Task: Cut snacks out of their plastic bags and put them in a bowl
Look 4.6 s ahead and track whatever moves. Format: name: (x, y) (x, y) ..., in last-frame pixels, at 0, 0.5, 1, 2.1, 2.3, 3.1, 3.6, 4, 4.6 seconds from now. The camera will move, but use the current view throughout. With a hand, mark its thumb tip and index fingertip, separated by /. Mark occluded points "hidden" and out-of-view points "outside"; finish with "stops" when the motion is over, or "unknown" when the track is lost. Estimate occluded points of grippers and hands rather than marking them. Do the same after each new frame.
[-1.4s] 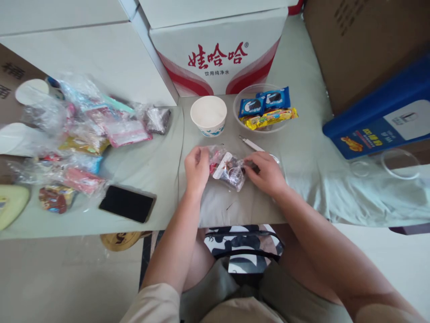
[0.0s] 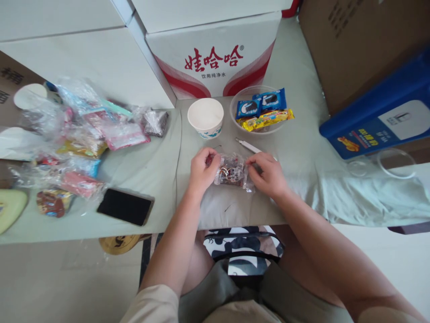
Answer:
dark brown snack packet: (230, 170) (230, 170) (229, 174) (228, 179) (227, 180) (269, 121) (269, 124) (262, 112) (266, 117)
clear plastic wrapper: (233, 170) (233, 170) (223, 168) (223, 166) (222, 165) (224, 176) (227, 177) (222, 177) (216, 179)
left hand: (218, 156)/(218, 159) (226, 159)/(222, 154) (201, 143)/(201, 155) (194, 143)/(195, 152) (190, 148)/(189, 154) (183, 150)/(182, 158) (186, 150)/(183, 159) (180, 150)/(178, 160) (180, 149)/(178, 161)
right hand: (250, 166)/(244, 167) (243, 173)/(241, 161) (256, 165)/(245, 163) (231, 183)/(227, 166) (231, 183)/(230, 177) (271, 127)/(273, 119) (272, 127)/(267, 121) (264, 114)/(257, 104) (271, 127)/(261, 113)

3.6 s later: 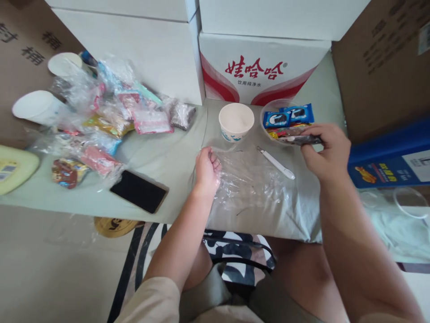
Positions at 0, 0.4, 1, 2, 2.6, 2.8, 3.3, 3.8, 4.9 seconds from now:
dark brown snack packet: (300, 139) (291, 126) (295, 132) (287, 134) stops
clear plastic wrapper: (247, 181) (245, 180) (238, 181) (242, 176) (236, 198) (237, 208) (251, 185) (250, 179) (255, 196)
left hand: (212, 147)/(209, 155) (207, 146)/(204, 155) (208, 145)/(205, 156) (214, 149)/(211, 156) (240, 168)/(230, 187) (238, 171)/(229, 191) (237, 162)/(227, 144) (218, 153)/(208, 137) (212, 162)/(201, 175)
right hand: (303, 143)/(300, 137) (294, 129)/(288, 118) (297, 142)/(291, 128) (288, 146)/(288, 124) (249, 213)/(256, 159) (250, 209)/(242, 171) (279, 162)/(276, 165) (288, 168)/(303, 154) (302, 199)/(293, 204)

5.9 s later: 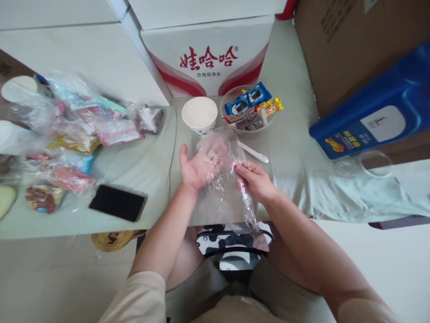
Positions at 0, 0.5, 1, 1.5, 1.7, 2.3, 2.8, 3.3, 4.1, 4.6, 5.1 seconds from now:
clear plastic wrapper: (228, 177) (232, 168) (232, 160) (233, 162) (232, 164) (230, 177) (229, 179) (229, 179) (228, 183) (229, 184) (228, 174)
left hand: (187, 140)/(215, 140) (226, 162)/(223, 158) (216, 164)/(214, 161) (214, 154)/(216, 160) (209, 145)/(217, 160) (225, 161)/(222, 163) (227, 162)/(224, 164) (227, 162)/(223, 164) (229, 163)/(226, 167) (219, 156)/(220, 169) (222, 165)/(216, 156)
right hand: (234, 165)/(230, 171) (247, 165)/(238, 157) (249, 171)/(247, 173) (248, 168)/(246, 176) (251, 164)/(243, 174) (240, 171)/(239, 171) (240, 171)/(237, 173) (239, 172)/(236, 175) (234, 179)/(229, 180) (236, 172)/(235, 162) (242, 168)/(242, 167)

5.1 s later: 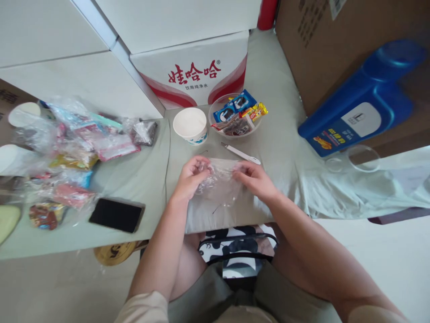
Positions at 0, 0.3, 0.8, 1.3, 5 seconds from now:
clear plastic wrapper: (220, 179) (220, 173) (223, 175) (229, 163) (190, 124)
left hand: (213, 172)/(208, 163) (210, 169)/(207, 156) (201, 164)/(201, 167) (225, 171)/(219, 159) (197, 198)/(203, 198)
right hand: (233, 172)/(233, 171) (228, 175)/(233, 180) (244, 163)/(243, 169) (232, 176)/(235, 170) unknown

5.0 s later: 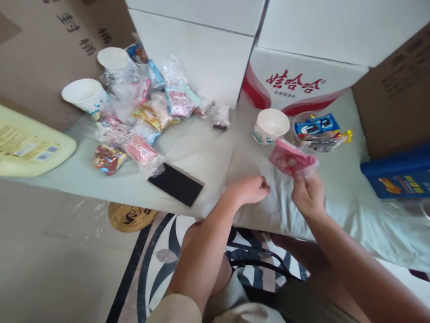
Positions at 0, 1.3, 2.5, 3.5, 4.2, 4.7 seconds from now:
white utility knife: (352, 161) (352, 161) (323, 168) (315, 169) (332, 169) (332, 169)
pink snack packet in clear plastic: hidden (346, 176) (335, 149) (330, 160) (326, 168) (344, 166)
left hand: (271, 190)/(269, 192) (326, 183)/(311, 171) (286, 150)/(270, 144) (290, 162)/(278, 152) (300, 170)/(289, 160) (297, 158)/(287, 158)

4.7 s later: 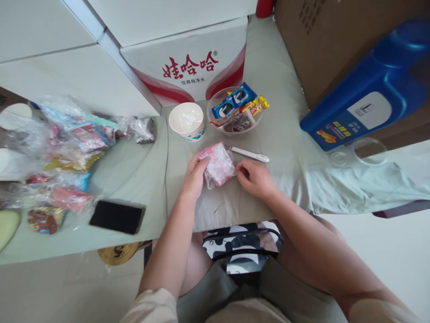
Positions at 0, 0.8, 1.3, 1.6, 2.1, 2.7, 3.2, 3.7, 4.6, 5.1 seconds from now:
pink snack packet in clear plastic: (218, 165) (224, 171) (219, 167) (218, 167) (224, 166) (223, 168) (227, 167) (227, 171) stops
left hand: (211, 157)/(210, 156) (220, 162)/(218, 163) (215, 160)/(213, 157) (212, 159)/(209, 157) (208, 156)/(206, 153) (205, 160)/(200, 148) (210, 168)/(210, 173) (223, 177)/(217, 173) (221, 167)/(219, 171) (220, 168)/(220, 172)
right hand: (240, 173)/(237, 175) (237, 168)/(242, 176) (233, 174)/(237, 173) (234, 174)/(234, 171) (234, 174)/(231, 169) (239, 168)/(233, 165) (251, 163)/(244, 162) (234, 175)/(230, 160) (235, 178)/(228, 179) (236, 177)/(229, 179)

